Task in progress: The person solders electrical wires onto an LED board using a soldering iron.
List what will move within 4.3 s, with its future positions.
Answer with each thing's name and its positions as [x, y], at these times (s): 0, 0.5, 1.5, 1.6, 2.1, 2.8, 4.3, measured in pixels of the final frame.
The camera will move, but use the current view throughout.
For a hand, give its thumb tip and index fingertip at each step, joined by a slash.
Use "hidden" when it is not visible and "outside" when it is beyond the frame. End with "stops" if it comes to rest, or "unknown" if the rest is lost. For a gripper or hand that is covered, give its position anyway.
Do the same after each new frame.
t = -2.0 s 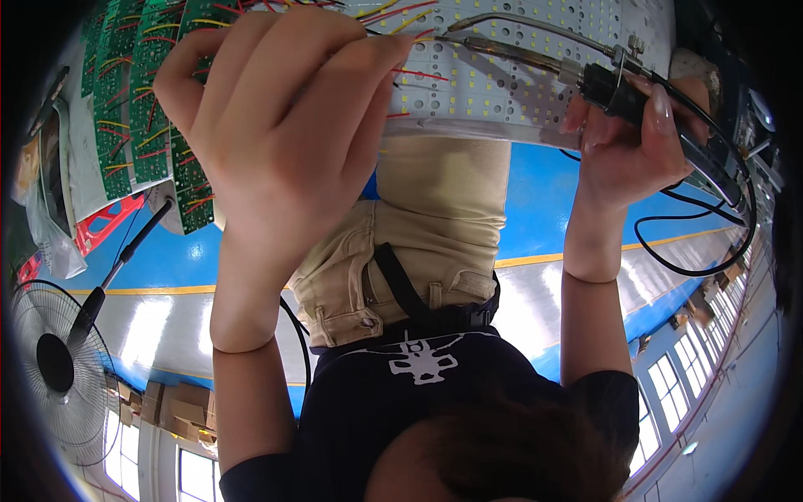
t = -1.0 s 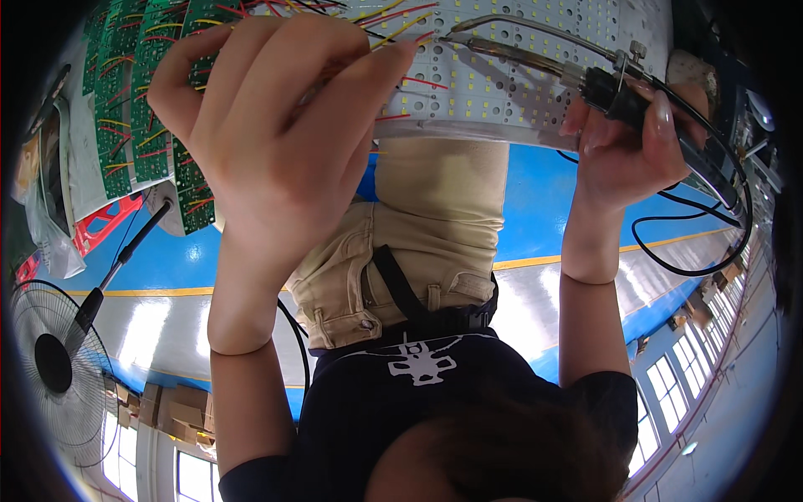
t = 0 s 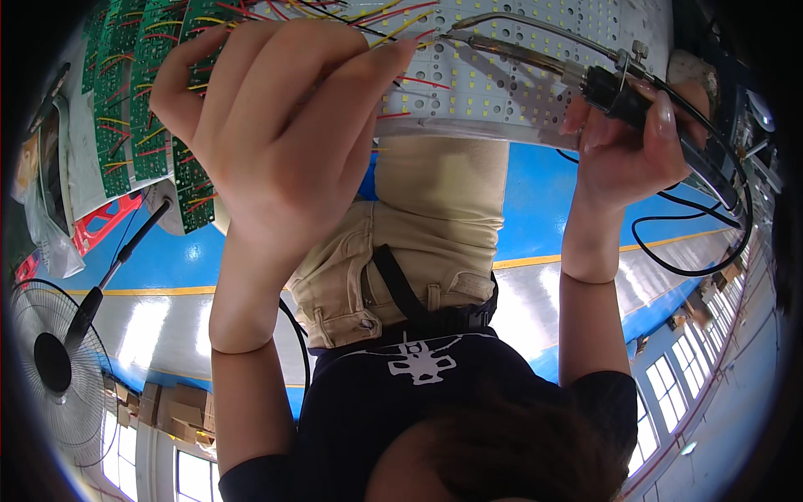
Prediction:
soldering iron with solder feed tube: [609, 89] [606, 89] [603, 94] [603, 94] [609, 93] [602, 89] [591, 93]
left hand: [361, 66]/[402, 50] [373, 72]/[411, 50] [372, 68]/[402, 52] [372, 68]/[402, 51] [372, 68]/[403, 51] [354, 117]/[374, 61] [356, 88]/[389, 63]
right hand: [644, 90]/[631, 85] [644, 86]/[637, 83] [642, 88]/[635, 96] [642, 88]/[635, 96] [643, 92]/[631, 94] [648, 96]/[625, 85] [639, 100]/[611, 82]

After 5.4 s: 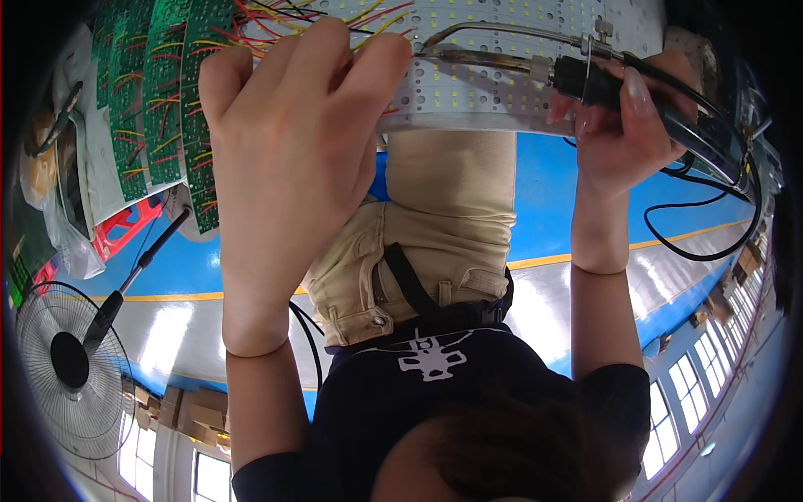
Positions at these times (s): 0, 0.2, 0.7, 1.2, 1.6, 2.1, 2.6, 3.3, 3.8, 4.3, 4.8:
soldering iron with solder feed tube: [581, 79] [584, 80] [583, 79] [586, 77] [587, 76] [587, 76] [589, 77] [590, 77] [599, 76] [594, 79] [605, 74]
right hand: [636, 82]/[615, 68] [641, 85]/[628, 67] [640, 81]/[620, 69] [640, 81]/[615, 68] [630, 74]/[620, 61] [621, 88]/[609, 63] [632, 73]/[618, 61] [652, 87]/[625, 62] [636, 80]/[626, 60] [651, 87]/[624, 70] [643, 68]/[619, 57]

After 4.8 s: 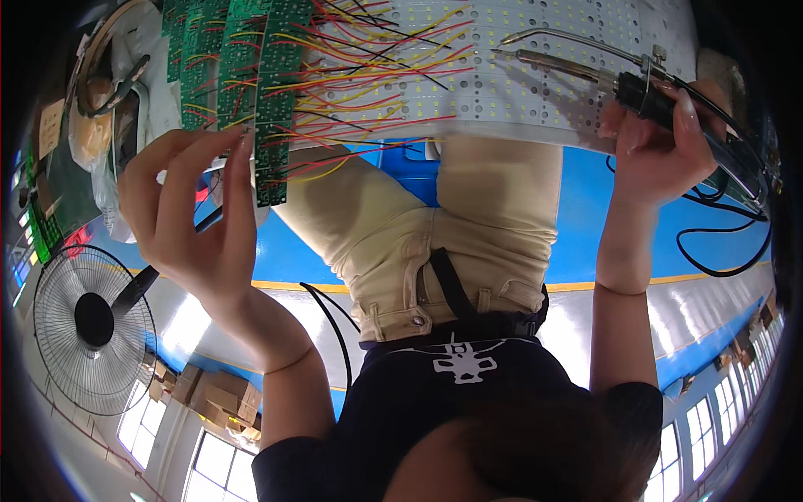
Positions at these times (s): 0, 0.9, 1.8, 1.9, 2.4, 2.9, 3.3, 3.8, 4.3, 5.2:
soldering iron with solder feed tube: [640, 95] [623, 79] [634, 84] [639, 87] [637, 81] [635, 82] [635, 82] [636, 85] [638, 91] [643, 96]
green circuit board strip with wires: [276, 82] [244, 62] [276, 66] stops
left hand: [240, 140]/[225, 131] [229, 101]/[220, 108] [207, 192]/[222, 174] [220, 231]/[243, 213] [219, 301]/[242, 275] [180, 330]/[166, 303] [173, 331]/[164, 310] [176, 313]/[165, 299] [182, 290]/[164, 285] [270, 148]/[276, 110]
right hand: [673, 90]/[652, 80] [666, 76]/[647, 66] [667, 81]/[643, 68] [662, 85]/[646, 69] [669, 83]/[652, 64] [671, 84]/[645, 69] [669, 81]/[643, 68] [669, 85]/[646, 68] [675, 91]/[651, 63] [686, 99]/[652, 68]

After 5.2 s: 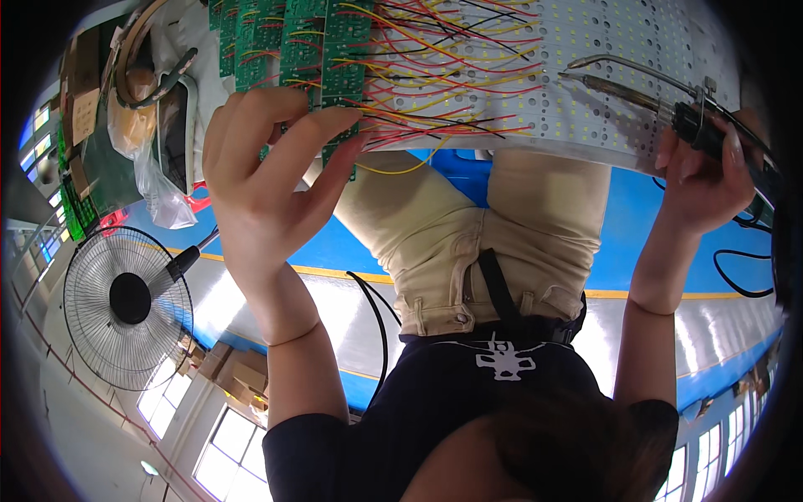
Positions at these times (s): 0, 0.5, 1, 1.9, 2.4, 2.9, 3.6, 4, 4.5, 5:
red wire: hidden hidden hidden [511, 94] [516, 95] [523, 103] [450, 67] [424, 53] stops
yellow wire: hidden hidden hidden hidden hidden hidden [500, 117] [500, 117] [497, 106] [516, 96]
left hand: [333, 145]/[344, 109] [340, 125]/[356, 100] [357, 119]/[357, 108] [471, 105]/[483, 94] [479, 104]/[491, 90] [486, 111]/[495, 99] [436, 91]/[468, 78] [436, 113]/[455, 102] [441, 104]/[447, 98] [462, 96]/[477, 88]

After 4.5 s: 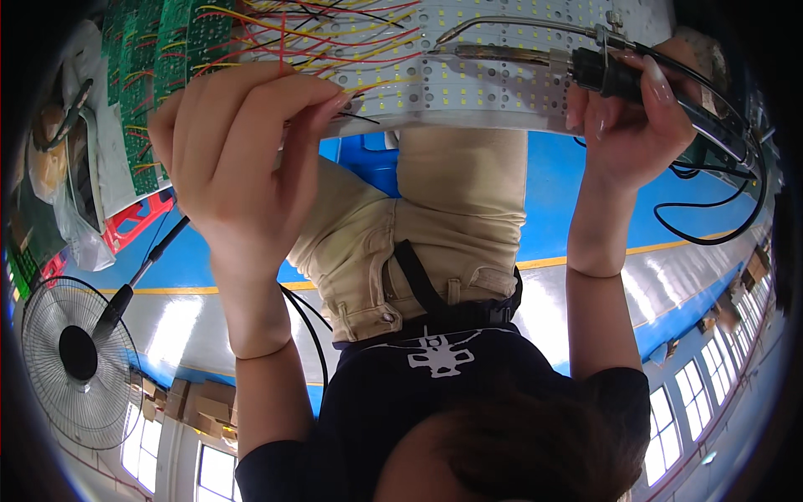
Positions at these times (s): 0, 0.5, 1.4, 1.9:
yellow wire: [374, 85] [397, 71] [400, 65] [399, 65]
left hand: [317, 96]/[317, 87] [341, 82]/[353, 70] stops
right hand: [662, 80]/[619, 54] [666, 77]/[621, 52] [663, 85]/[612, 49] [621, 67]/[609, 47]

